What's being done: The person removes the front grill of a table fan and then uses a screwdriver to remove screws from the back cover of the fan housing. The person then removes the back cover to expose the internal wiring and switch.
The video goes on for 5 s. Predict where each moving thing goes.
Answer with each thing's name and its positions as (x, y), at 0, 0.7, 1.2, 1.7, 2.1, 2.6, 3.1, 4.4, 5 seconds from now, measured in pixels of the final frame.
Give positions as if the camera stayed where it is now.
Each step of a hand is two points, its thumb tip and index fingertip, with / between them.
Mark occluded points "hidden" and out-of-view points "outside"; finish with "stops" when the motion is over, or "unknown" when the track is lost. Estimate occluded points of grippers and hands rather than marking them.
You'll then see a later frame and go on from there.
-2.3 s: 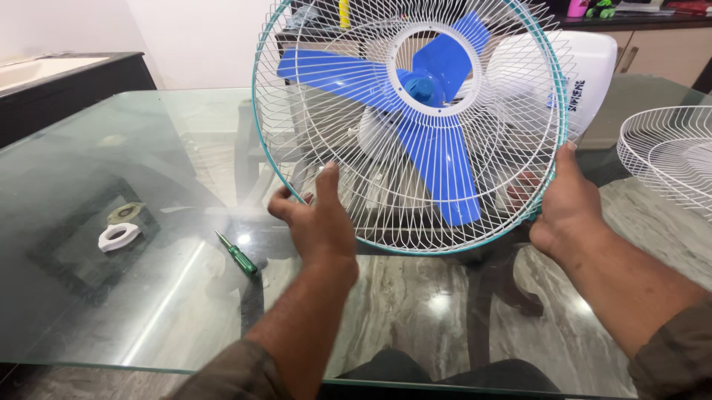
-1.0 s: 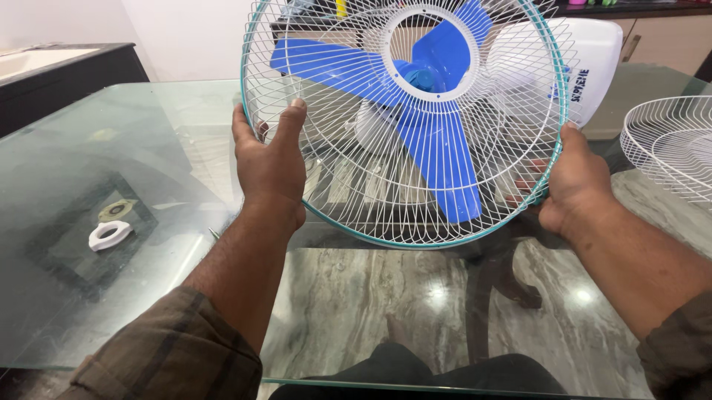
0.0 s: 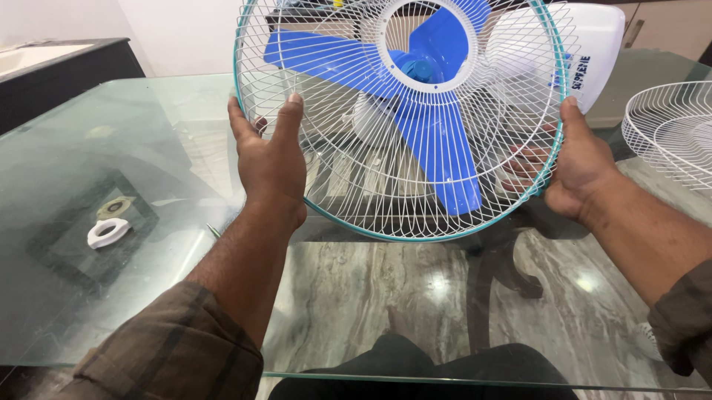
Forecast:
teal-rimmed front fan grill: (406, 73) (413, 71) (414, 74) (410, 76) (411, 78) (417, 76) (417, 75) (419, 78) (427, 74)
left hand: (290, 103)/(230, 103) (243, 118)/(265, 111) (242, 113)/(262, 108) (241, 118)/(262, 106) (242, 114)/(262, 116) (246, 117)/(257, 103) (251, 122)/(272, 114) (276, 92)/(294, 102) (293, 96)/(305, 104)
right hand: (569, 100)/(521, 111) (601, 92)/(568, 89) (589, 72)/(569, 81) (601, 74)/(562, 83) (606, 77)/(556, 81) (600, 74)/(524, 86) (576, 78)/(517, 93) (591, 87)/(523, 99) (592, 98)/(525, 107)

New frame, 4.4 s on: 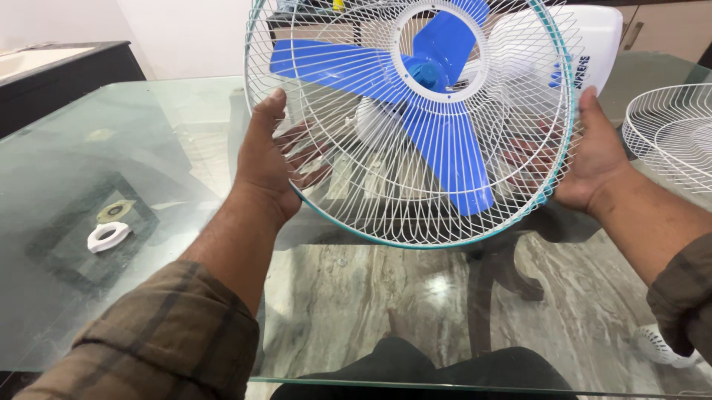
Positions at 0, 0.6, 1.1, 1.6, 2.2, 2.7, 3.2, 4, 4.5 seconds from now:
left hand: (274, 93)/(293, 102) (291, 97)/(303, 104) (283, 97)/(294, 107) (292, 98)/(297, 110) (291, 90)/(290, 107) (300, 105)/(292, 121) (298, 106)/(293, 117) (381, 153)/(281, 174) (349, 152)/(263, 158)
right hand: (591, 86)/(522, 99) (591, 98)/(524, 106) (582, 86)/(519, 99) (581, 89)/(520, 103) (584, 82)/(516, 102) (588, 88)/(522, 106) (561, 96)/(515, 118) (553, 104)/(509, 117) (543, 113)/(496, 132)

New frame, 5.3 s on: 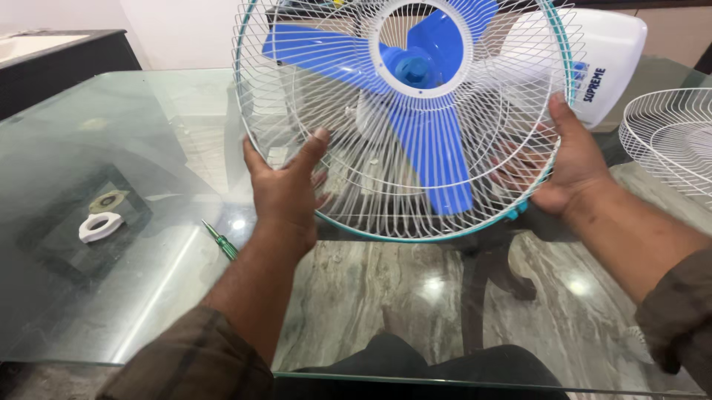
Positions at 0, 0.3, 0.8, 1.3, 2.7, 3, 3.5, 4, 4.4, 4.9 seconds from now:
teal-rimmed front fan grill: (408, 73) (400, 75) (397, 66) (394, 70) (397, 74) stops
left hand: (324, 142)/(250, 142) (305, 143)/(247, 157) (331, 164)/(262, 179) (335, 165)/(260, 183) (338, 171)/(264, 190) (341, 170)/(263, 187) (340, 172)/(267, 183) (336, 170)/(265, 183) (266, 188)/(298, 167) (264, 185)/(281, 170)
right hand: (556, 94)/(516, 102) (547, 103)/(513, 117) (541, 85)/(494, 99) (570, 28)/(514, 67) (574, 29)/(525, 53) (575, 41)/(538, 64) (569, 36)/(516, 69) (581, 96)/(494, 100) (571, 112)/(493, 114) (577, 118)/(488, 120)

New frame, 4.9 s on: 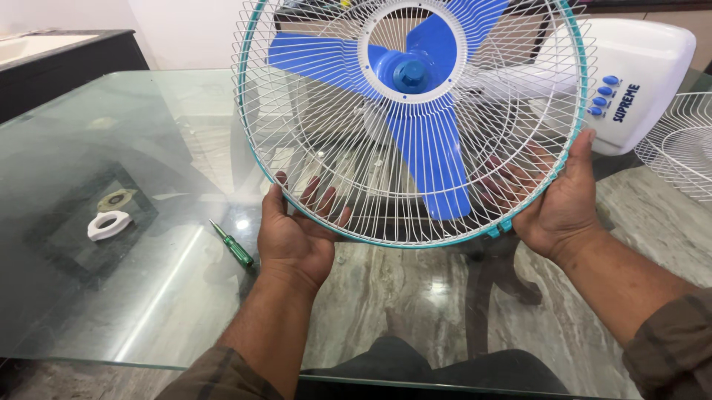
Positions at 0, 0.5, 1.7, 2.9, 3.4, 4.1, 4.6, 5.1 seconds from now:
teal-rimmed front fan grill: (411, 78) (412, 75) (399, 76) (394, 83) (386, 80) (167, 63) (59, 106) (97, 144)
left hand: (273, 185)/(291, 171) (270, 189)/(283, 173) (309, 167)/(288, 175) (273, 153)/(276, 180) (244, 145)/(259, 188) (14, 169)/(83, 214) outside/(14, 249) (54, 178)/(72, 209)
right hand: (593, 124)/(500, 124) (602, 129)/(503, 127) (550, 149)/(505, 146) (549, 139)/(533, 123) (571, 140)/(512, 124) (566, 139)/(542, 123) (557, 142)/(542, 126) (556, 145)/(554, 131)

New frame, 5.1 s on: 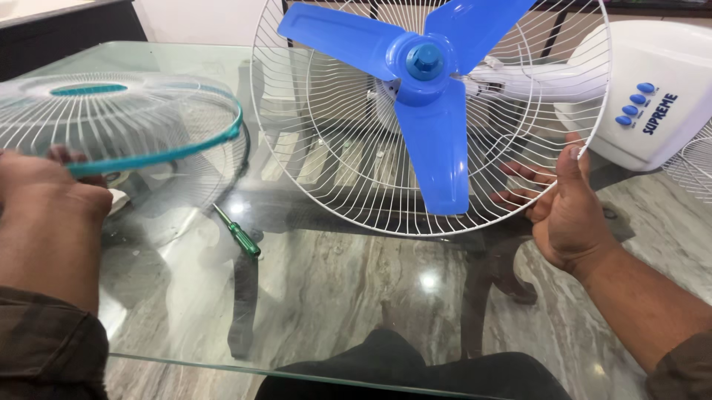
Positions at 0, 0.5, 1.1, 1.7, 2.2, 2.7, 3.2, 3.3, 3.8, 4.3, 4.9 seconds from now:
teal-rimmed front fan grill: (95, 117) (137, 116) (143, 127) stops
white table fan with blue blades: (475, 82) (476, 84) (476, 79) (480, 79) (469, 84) (462, 88) (464, 87) (452, 86) (428, 102) (429, 103) (392, 99)
green-handled screwdriver: (238, 232) (238, 232) (242, 230) (376, 196) (545, 168) (605, 168) (647, 176) (585, 187) (467, 206) (563, 158) (506, 169)
left hand: (48, 149)/(66, 184) (124, 125)/(135, 167) (245, 214)/(224, 200) (334, 168)/(323, 168) (413, 236)/(416, 229) (320, 193)/(319, 153) (362, 179)/(365, 180) (333, 168)/(338, 152) (416, 187)/(389, 146) (398, 202)/(382, 159) (332, 169)/(315, 154)
right hand: (575, 146)/(569, 132) (564, 148)/(568, 135) (556, 148)/(562, 133) (464, 216)/(488, 179) (518, 166)/(531, 164) (538, 171)/(607, 150) (579, 174)/(676, 144) (523, 201)/(615, 160) (440, 234)/(456, 204) (522, 170)/(542, 169) (495, 190)/(490, 196)

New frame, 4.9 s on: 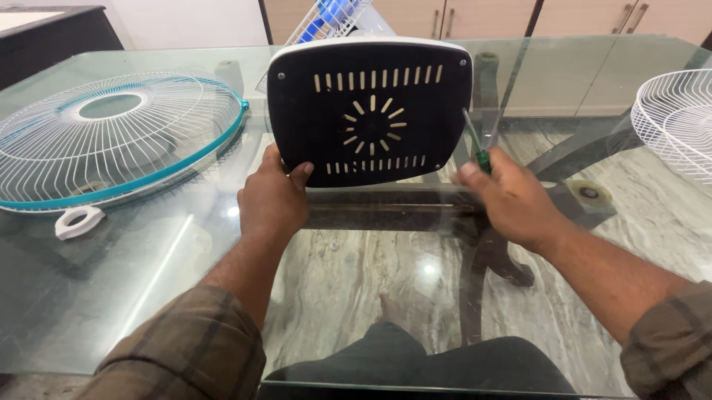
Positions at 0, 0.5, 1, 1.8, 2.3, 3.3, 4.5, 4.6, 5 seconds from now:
white table fan with blue blades: (362, 89) (370, 91) (370, 91) (373, 93) (375, 93) (378, 80) (373, 87) stops
green-handled screwdriver: (478, 150) (455, 172) (326, 226) (331, 225) (332, 227) (324, 228) stops
left hand: (307, 166)/(290, 152) (303, 204)/(287, 186) (290, 202)/(285, 184) (309, 190)/(314, 161) (309, 190)/(311, 167) (308, 183)/(314, 163) (320, 199)/(318, 208) stops
right hand: (474, 173)/(471, 180) (451, 198)/(453, 195) (320, 226)/(319, 241) (336, 219)/(320, 224) (339, 219)/(321, 227) (312, 224)/(316, 234) (320, 230)/(309, 234) stops

